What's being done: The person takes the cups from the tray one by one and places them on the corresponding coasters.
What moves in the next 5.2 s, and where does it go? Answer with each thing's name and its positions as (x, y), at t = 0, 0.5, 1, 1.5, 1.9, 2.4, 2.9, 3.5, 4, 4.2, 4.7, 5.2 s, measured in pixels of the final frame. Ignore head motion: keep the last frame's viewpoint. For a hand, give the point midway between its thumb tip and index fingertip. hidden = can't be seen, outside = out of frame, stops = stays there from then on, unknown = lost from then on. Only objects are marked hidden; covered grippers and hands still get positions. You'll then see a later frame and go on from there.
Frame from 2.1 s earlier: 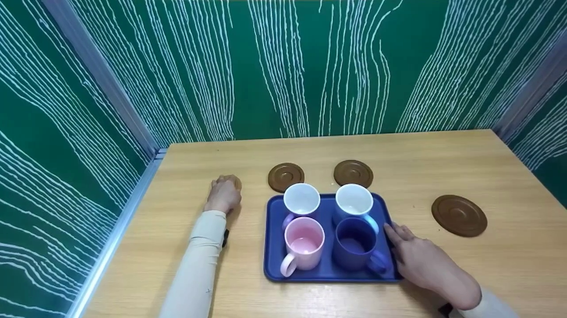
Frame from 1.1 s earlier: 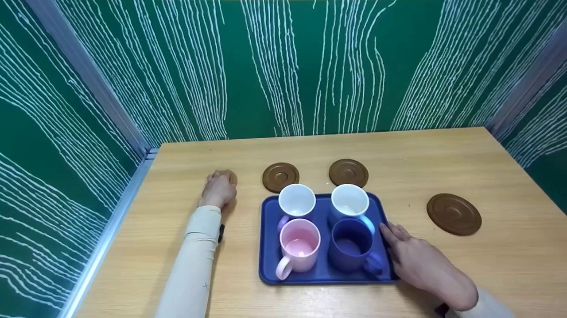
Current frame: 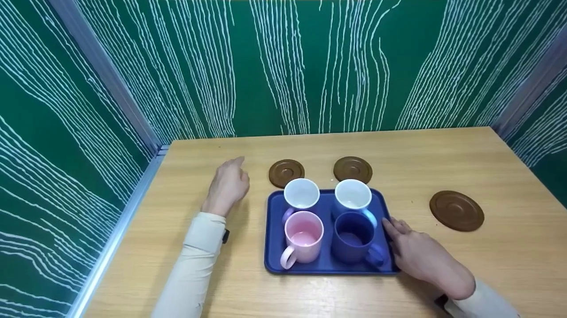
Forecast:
left hand: (255, 162) (271, 188) (283, 210) (285, 220) (286, 224) (285, 226) stops

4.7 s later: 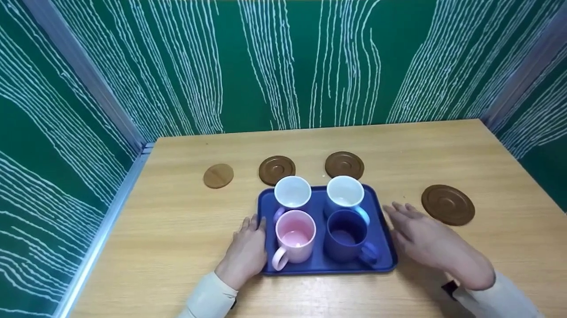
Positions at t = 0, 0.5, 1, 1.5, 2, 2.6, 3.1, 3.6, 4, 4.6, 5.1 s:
dark brown round coaster: (447, 205) (447, 205) (449, 204) (448, 204) (447, 204) (447, 203) (443, 199) (434, 191) (427, 182) (419, 172) (415, 166)
right hand: (400, 215) (437, 192) (438, 196) (439, 198) (437, 198) (436, 197) (434, 194) (426, 186) (420, 177) (412, 168) (408, 162)

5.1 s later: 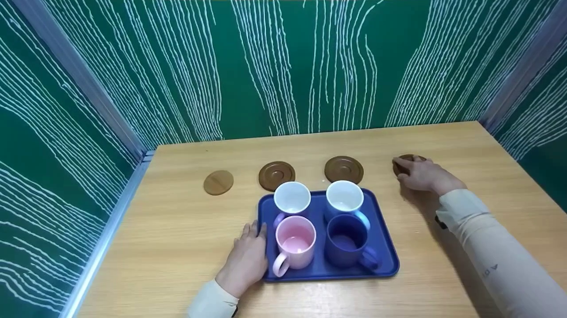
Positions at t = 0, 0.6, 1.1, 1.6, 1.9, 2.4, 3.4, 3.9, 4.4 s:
right hand: (407, 165) (406, 163) (406, 161) (420, 152) (423, 158) (404, 197) (391, 225) stops

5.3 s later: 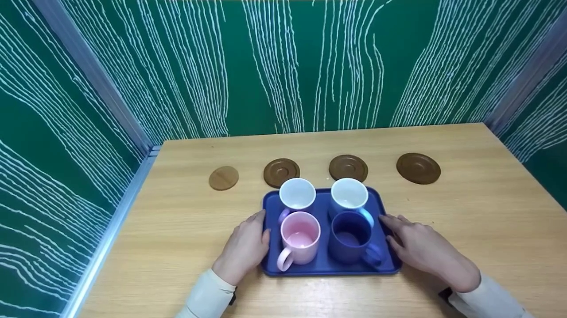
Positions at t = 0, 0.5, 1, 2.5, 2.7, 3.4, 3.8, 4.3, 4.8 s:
purple mug with white interior: (297, 201) (297, 201) (297, 201) (301, 197) (300, 196) (298, 196) (296, 194) (291, 192) (282, 182)
left hand: (279, 217) (289, 214) (293, 215) (294, 213) (293, 213) (290, 210) (289, 210) (285, 207) (275, 197)

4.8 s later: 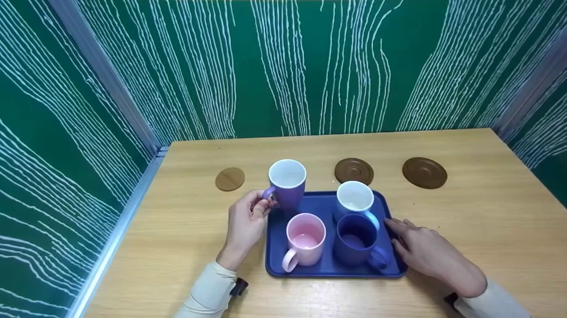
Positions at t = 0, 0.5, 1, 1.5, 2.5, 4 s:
purple mug with white interior: (288, 184) (269, 165) (242, 150) (226, 150) (223, 160) (226, 165)
left hand: (281, 199) (265, 181) (243, 166) (230, 165) (230, 173) (234, 180)

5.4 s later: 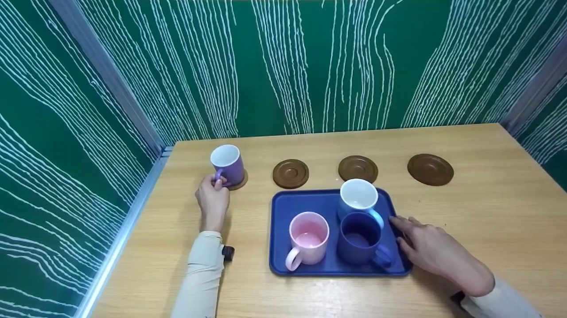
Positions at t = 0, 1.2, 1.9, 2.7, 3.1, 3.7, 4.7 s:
left hand: (234, 181) (224, 160) (272, 187) (307, 247) (310, 256) (310, 261) (306, 254)

